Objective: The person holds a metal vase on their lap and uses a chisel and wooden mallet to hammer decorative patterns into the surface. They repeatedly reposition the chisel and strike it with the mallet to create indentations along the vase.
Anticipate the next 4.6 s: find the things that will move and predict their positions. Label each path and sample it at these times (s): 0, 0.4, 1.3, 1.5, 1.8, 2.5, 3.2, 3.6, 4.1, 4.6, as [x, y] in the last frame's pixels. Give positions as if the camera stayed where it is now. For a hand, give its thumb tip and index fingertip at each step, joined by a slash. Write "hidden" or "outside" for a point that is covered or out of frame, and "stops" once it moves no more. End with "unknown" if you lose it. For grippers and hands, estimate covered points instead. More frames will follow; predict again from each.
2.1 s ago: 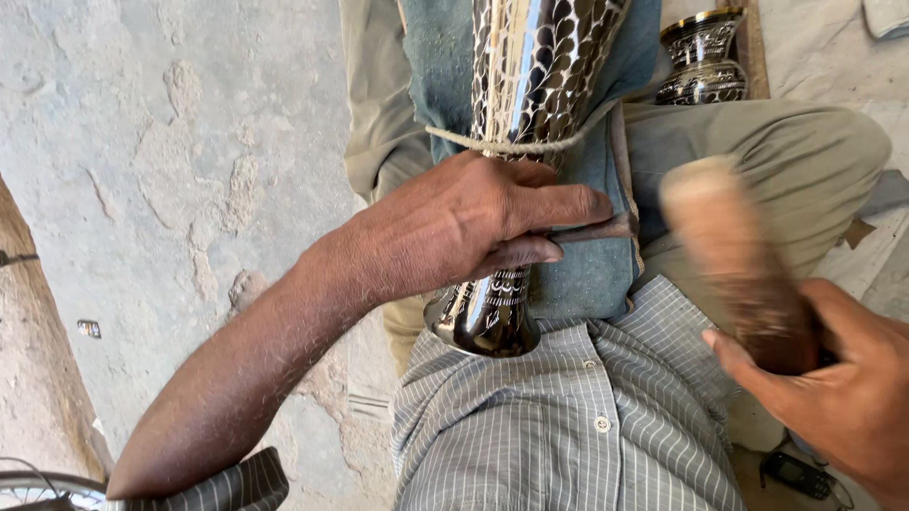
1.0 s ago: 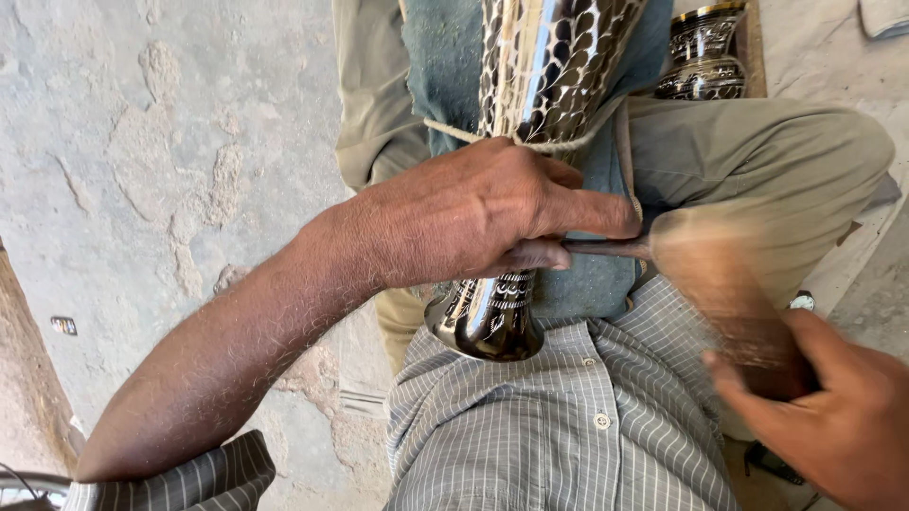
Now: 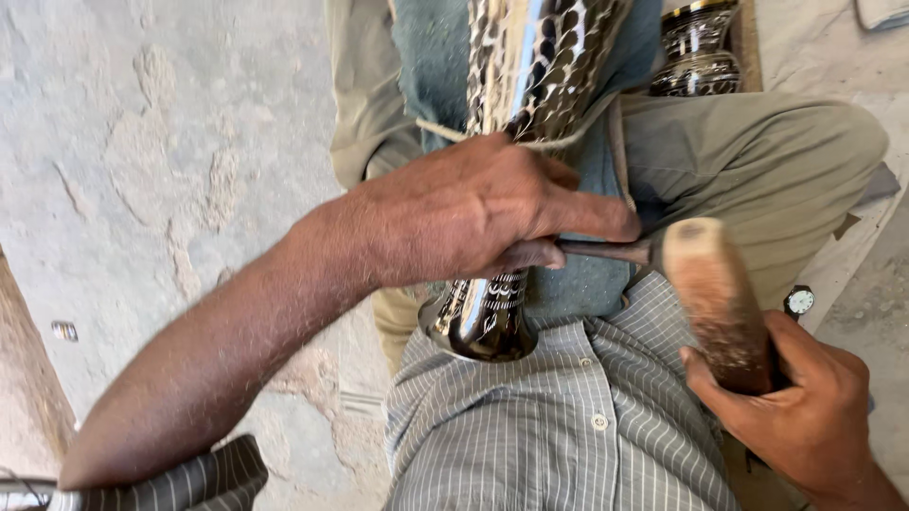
small metal chisel: [585, 248] [528, 172] [464, 197] [469, 198] [471, 191] [470, 188] [473, 192] [479, 189] [468, 191] [495, 196]
wooden stick mallet: [721, 315] [787, 277] [661, 68] [663, 142] [640, 91] [661, 49] [660, 107] [671, 102] [698, 50] [625, 167]
left hand: [574, 273]/[643, 229] [535, 218]/[541, 175] [498, 208]/[460, 186] [499, 209]/[471, 190] [495, 204]/[459, 153] [495, 204]/[466, 153] [496, 209]/[471, 153] [499, 205]/[476, 165] [497, 210]/[464, 199] [503, 223]/[484, 210]
right hand: [699, 371]/[743, 352] [713, 321]/[726, 306] [717, 158]/[726, 51] [787, 175]/[741, 106] [781, 174]/[760, 71] [770, 148]/[758, 61] [775, 154]/[748, 70] [792, 162]/[751, 92] [774, 121]/[766, 59] [746, 152]/[712, 107]

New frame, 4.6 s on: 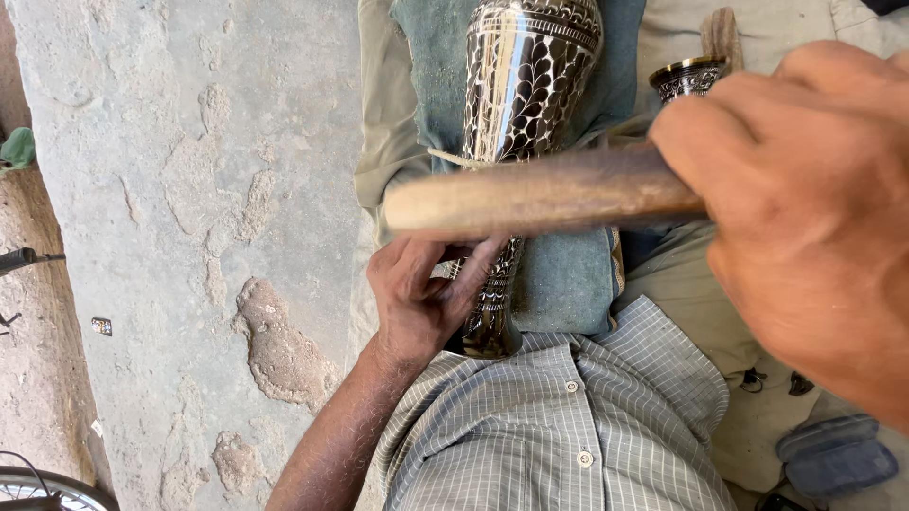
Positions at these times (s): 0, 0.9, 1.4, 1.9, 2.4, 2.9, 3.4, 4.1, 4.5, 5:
small metal chisel: [491, 213] [538, 223] [552, 229] [402, 202] [409, 220] [442, 215] [473, 209] [483, 208] stops
wooden stick mallet: [604, 187] [801, 231] [814, 287] [707, 296] [646, 276] [656, 282] [898, 127] [607, 66] [612, 52] [668, 39]
left hand: [498, 240]/[479, 226] [540, 253]/[562, 198] [545, 253]/[574, 203] [423, 225]/[410, 196] [423, 224]/[412, 211] [460, 235]/[442, 216] [504, 221]/[470, 223] [510, 227]/[481, 192] [510, 232]/[484, 192] [513, 237]/[492, 192]
right hand: [714, 177]/[678, 134] [712, 276]/[729, 262] [797, 260]/[816, 260] [694, 348]/[731, 284] [509, 319]/[506, 228] [661, 341]/[683, 264] [770, 239]/[811, 169] [748, 101]/[703, 58] [755, 115]/[701, 42] [748, 100]/[693, 63]

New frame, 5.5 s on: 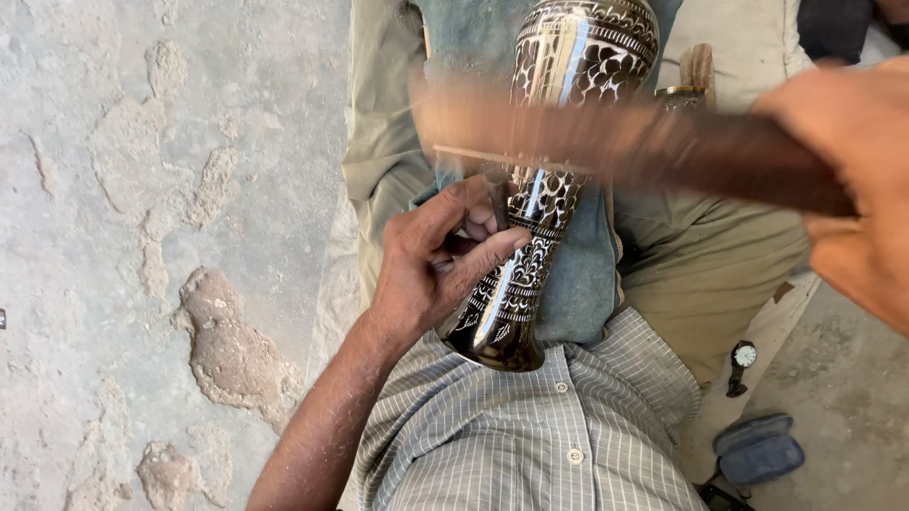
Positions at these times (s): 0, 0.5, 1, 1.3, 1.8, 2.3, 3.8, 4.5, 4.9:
small metal chisel: [501, 210] [505, 212] [499, 209] [471, 212] [478, 203] [415, 236] [447, 248] [555, 253] [561, 258]
wooden stick mallet: [675, 149] [675, 158] [674, 148] [665, 79] outside [693, 233] [626, 260] [778, 251] [699, 240]
left hand: [521, 244]/[503, 191] [523, 247]/[516, 196] [515, 244]/[504, 205] [494, 220]/[465, 214] [504, 220]/[478, 202] [433, 239]/[411, 238] [469, 259]/[455, 241] [567, 278]/[565, 239] [564, 283]/[575, 229]
right hand: [803, 188]/[744, 124] [773, 191]/[738, 135] [780, 211]/[742, 166] [773, 164]/[733, 120] [761, 130]/[728, 81] [663, 297]/[683, 251] [629, 292]/[656, 245] [689, 334]/[715, 303] [737, 289]/[745, 249]

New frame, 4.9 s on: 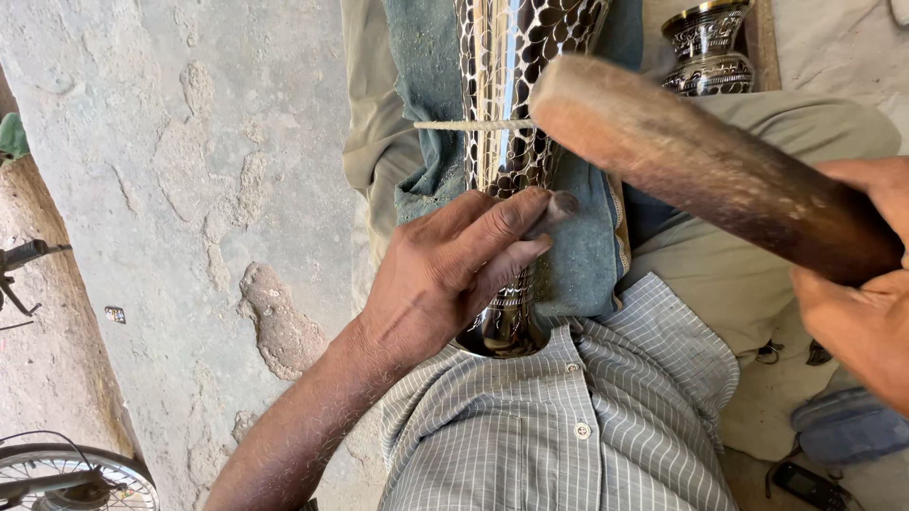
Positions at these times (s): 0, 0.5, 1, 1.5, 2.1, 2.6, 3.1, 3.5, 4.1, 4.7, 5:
small metal chisel: [537, 224] [540, 220] [554, 229] [556, 236] [560, 238] [563, 240] [563, 240] [543, 205] [546, 214] [533, 225] [542, 217]
wooden stick mallet: [746, 182] [836, 149] [878, 188] [797, 254] outside [853, 243] [802, 244] [822, 147] [863, 126] [750, 215] [859, 168]
left hand: [545, 253]/[550, 190] [551, 255]/[561, 187] [551, 264]/[569, 199] [554, 269]/[574, 200] [555, 270]/[583, 210] [557, 271]/[590, 213] [554, 270]/[587, 218] [549, 241]/[560, 185] [551, 242]/[557, 192] [546, 250]/[547, 196] [551, 252]/[567, 187]
right hand: [799, 238]/[809, 187] [789, 251]/[792, 192] [813, 286]/[819, 266] [828, 291]/[832, 282] [838, 291]/[845, 295] [845, 295]/[864, 270] [851, 290]/[859, 264] [800, 225]/[816, 189] [768, 203]/[777, 174] [820, 239]/[840, 190] [817, 247]/[832, 210]

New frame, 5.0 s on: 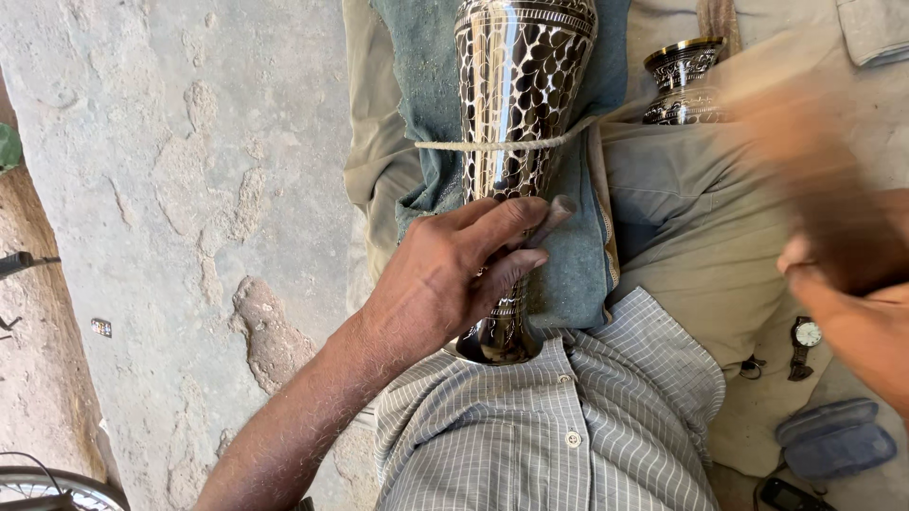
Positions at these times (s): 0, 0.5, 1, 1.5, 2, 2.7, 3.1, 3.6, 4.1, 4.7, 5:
small metal chisel: [537, 231] [518, 230] [558, 245] [571, 258] [569, 263] [564, 272] [565, 273] [558, 260] [566, 263] [470, 178] [484, 217]
wooden stick mallet: [824, 192] [821, 250] outside [806, 312] [854, 316] outside [819, 354] outside [885, 326] [721, 312] [743, 286]
left hand: [545, 264]/[560, 204] [520, 267]/[526, 218] [551, 277]/[582, 219] [556, 286]/[593, 234] [554, 294]/[599, 245] [549, 300]/[600, 259] [546, 299]/[598, 258] [554, 286]/[591, 253] [558, 292]/[601, 249] [483, 221]/[478, 172] [506, 232]/[482, 216]
right hand: [790, 264]/[802, 230] [750, 297]/[782, 252] [797, 332]/[821, 316] [802, 363]/[833, 326] [803, 376]/[837, 347] [779, 381]/[824, 363] [773, 391]/[804, 357] [820, 402]/[830, 376] [792, 394]/[824, 370] [687, 312]/[695, 289] [716, 313]/[719, 266]

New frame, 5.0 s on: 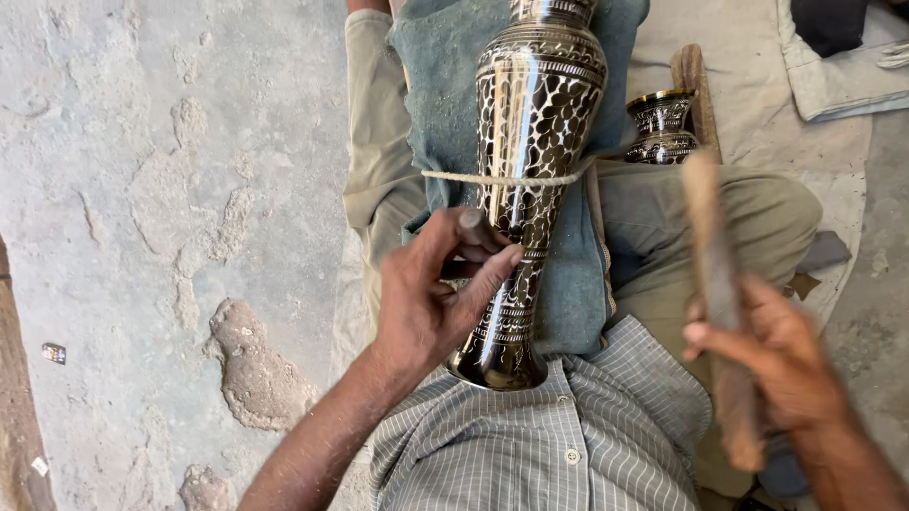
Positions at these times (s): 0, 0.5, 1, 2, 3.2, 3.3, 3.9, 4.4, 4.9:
small metal chisel: [490, 238] [473, 232] [477, 235] [480, 231] [572, 251] [570, 256] [568, 255] [537, 260] [578, 271]
wooden stick mallet: [721, 309] [646, 178] [581, 184] [593, 117] [732, 289] [764, 297] [676, 343] [765, 264] [824, 336]
left hand: [511, 254]/[487, 237] [505, 244]/[473, 233] [503, 243]/[477, 229] [503, 244]/[471, 201] [568, 275]/[612, 228] [558, 267]/[596, 233] [558, 280]/[587, 246] [531, 294]/[547, 249] [571, 297]/[612, 248]
right hand: [699, 335]/[699, 290] [774, 221]/[748, 157] [705, 212]/[695, 154] [716, 211]/[709, 156] [668, 360]/[686, 330] [683, 352]/[707, 334] [650, 382]/[665, 345] [703, 335]/[728, 296] [745, 399]/[766, 372]

